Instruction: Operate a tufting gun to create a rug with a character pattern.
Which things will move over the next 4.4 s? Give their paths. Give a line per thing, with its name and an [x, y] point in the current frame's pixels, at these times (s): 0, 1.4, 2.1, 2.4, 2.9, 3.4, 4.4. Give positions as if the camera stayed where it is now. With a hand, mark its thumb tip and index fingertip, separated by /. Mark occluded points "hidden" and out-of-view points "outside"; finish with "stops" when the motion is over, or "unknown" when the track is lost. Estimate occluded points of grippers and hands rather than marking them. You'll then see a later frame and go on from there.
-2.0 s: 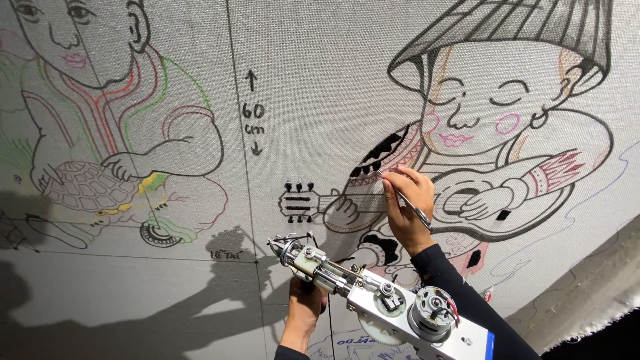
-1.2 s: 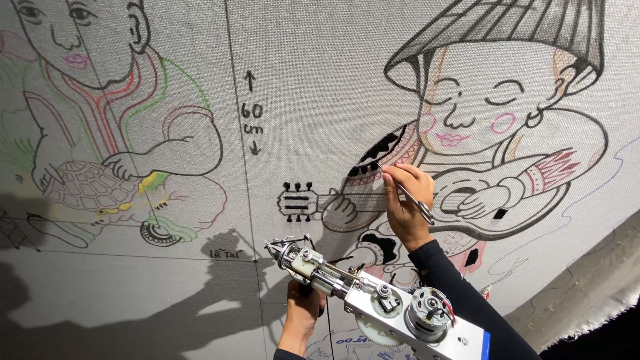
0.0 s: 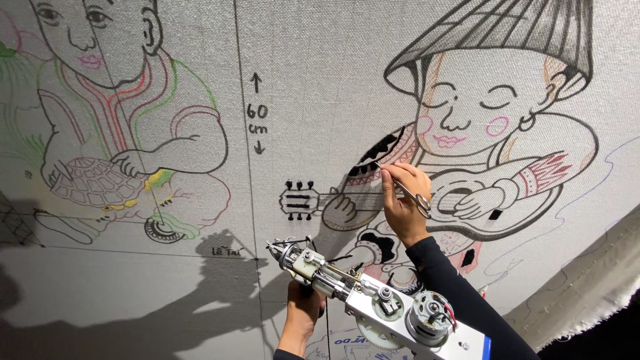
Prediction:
silver and blue tufting gun: [377, 304] [374, 302] [359, 300] [341, 299] [361, 340] outside outside
small metal scissors: [410, 195] [417, 193] [426, 215] [412, 251] [427, 332] outside outside
black yarn strand: [328, 334] [327, 332] [319, 340] [310, 349] outside hidden hidden
left hand: [319, 286]/[323, 294] [319, 288]/[323, 293] [306, 289]/[306, 298] [292, 300]/[291, 303] [314, 339]/[315, 343] outside outside
right hand: [383, 173]/[384, 168] [388, 172]/[388, 167] [417, 219]/[409, 233] [419, 263]/[415, 273] [435, 350]/[424, 341] outside outside

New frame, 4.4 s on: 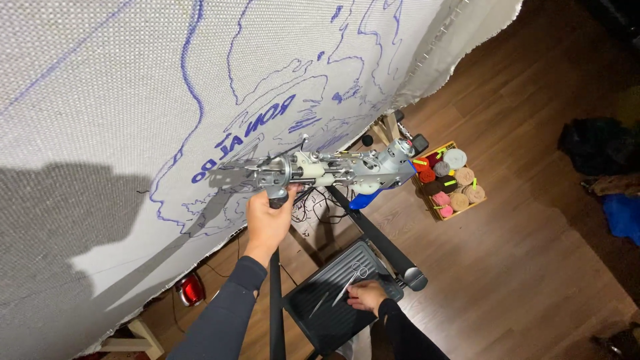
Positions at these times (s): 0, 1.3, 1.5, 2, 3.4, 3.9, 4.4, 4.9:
silver and blue tufting gun: [345, 172] [427, 95] [436, 60] outside outside outside outside outside
black yarn strand: hidden [347, 146] [341, 139] [319, 164] hidden hidden [199, 165] [244, 144]
left hand: [294, 188]/[294, 187] [344, 91]/[346, 94] [339, 56]/[341, 64] outside/[320, 17] outside outside outside outside
right hand: [348, 285]/[349, 287] [473, 148]/[452, 138] [480, 130]/[461, 123] [584, 115]/[522, 108] unknown

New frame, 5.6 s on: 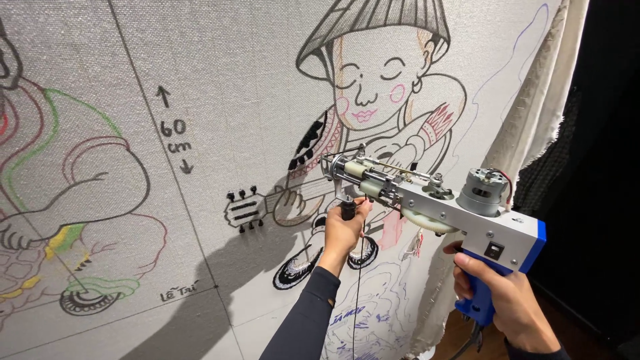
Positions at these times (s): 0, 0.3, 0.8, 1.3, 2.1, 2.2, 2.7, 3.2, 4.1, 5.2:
silver and blue tufting gun: [422, 203] [425, 203] [409, 207] [405, 206] [396, 204] [393, 203] [376, 196] stops
black yarn strand: [358, 285] [351, 284] [351, 287] [351, 289] [351, 292] [350, 292] [337, 287] [341, 284] [336, 280] [340, 278]
left hand: [368, 203]/[369, 202] [371, 203]/[366, 198] [365, 202]/[363, 201] [367, 201]/[367, 201] [362, 199]/[362, 199] [360, 198]/[360, 198] [348, 192]/[343, 194] [352, 192]/[344, 190] stops
right hand: [458, 256]/[448, 256] [456, 254]/[451, 252] [449, 267]/[455, 238] [444, 268]/[451, 242] [436, 262]/[440, 236] [433, 260]/[439, 234] [413, 253]/[414, 226] [410, 253]/[414, 228] [411, 258]/[416, 236] [406, 255]/[414, 235]

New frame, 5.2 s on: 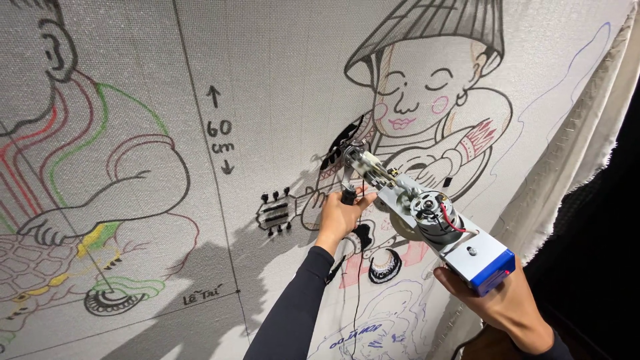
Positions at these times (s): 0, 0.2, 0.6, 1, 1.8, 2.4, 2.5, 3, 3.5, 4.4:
silver and blue tufting gun: [405, 202] [406, 201] [406, 202] [429, 212] [471, 219] [459, 216] [459, 216] [457, 217] [461, 217] [428, 203]
black yarn strand: [358, 285] [361, 285] [361, 270] [376, 291] [388, 298] [384, 295] [381, 295] [382, 298] [384, 296] [369, 288]
left hand: [374, 198]/[365, 191] [374, 195]/[363, 190] [372, 197]/[363, 190] [381, 202]/[377, 201] [402, 210]/[397, 214] [398, 215]/[394, 219] [398, 216]/[394, 219] [398, 217]/[395, 219] [399, 218]/[396, 221] [389, 206]/[379, 209]
right hand: [437, 274]/[446, 253] [437, 273]/[447, 253] [437, 275]/[447, 254] [471, 285]/[482, 264] [536, 293]/[516, 269] [520, 277]/[504, 250] [519, 277]/[504, 250] [519, 279]/[502, 254] [524, 280]/[506, 252] [475, 265]/[482, 259]

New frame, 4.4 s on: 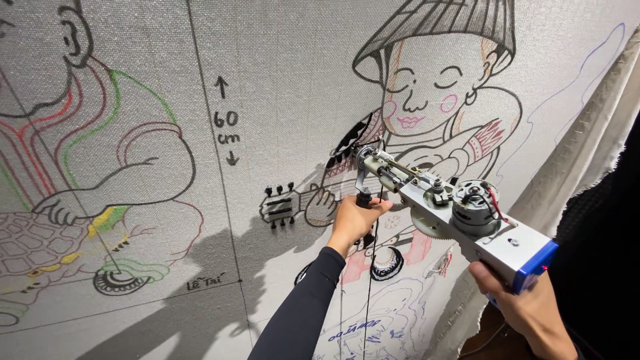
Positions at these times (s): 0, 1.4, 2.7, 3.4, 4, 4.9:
silver and blue tufting gun: [430, 203] [423, 200] [473, 212] [466, 210] [422, 198] [423, 201]
black yarn strand: [369, 285] [375, 289] [389, 296] [380, 292] [370, 288] [378, 291]
left hand: [391, 205]/[381, 207] [385, 199]/[377, 195] [408, 211]/[408, 218] [410, 211]/[408, 214] [384, 198]/[378, 192] [384, 197]/[375, 188]
right hand: [475, 266]/[482, 260] [457, 264]/[472, 269] [536, 279]/[513, 255] [531, 272]/[504, 253] [460, 264]/[471, 261] [458, 266]/[473, 263]

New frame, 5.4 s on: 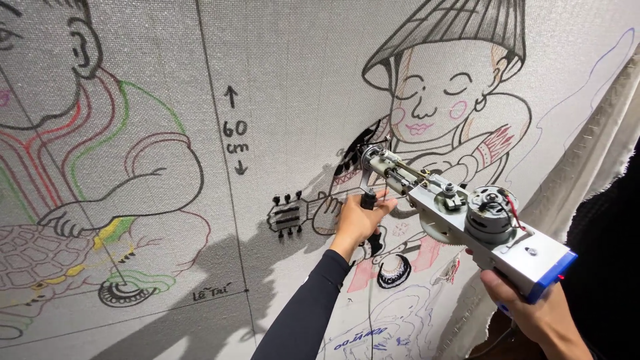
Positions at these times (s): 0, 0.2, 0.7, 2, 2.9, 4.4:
silver and blue tufting gun: [440, 205] [472, 216] [513, 227] [506, 221] [495, 219] [480, 218]
black yarn strand: [371, 295] [394, 296] [400, 293] [413, 283] [418, 282] [401, 300]
left hand: [396, 203]/[388, 194] [409, 205]/[407, 210] [430, 211]/[414, 209] [366, 164]/[359, 162] [406, 202]/[391, 200] [419, 221]/[414, 221]
right hand: [480, 272]/[490, 269] [527, 279]/[512, 256] [588, 298]/[545, 262] [582, 283]/[534, 260] [575, 283]/[523, 265] [556, 272]/[512, 262]

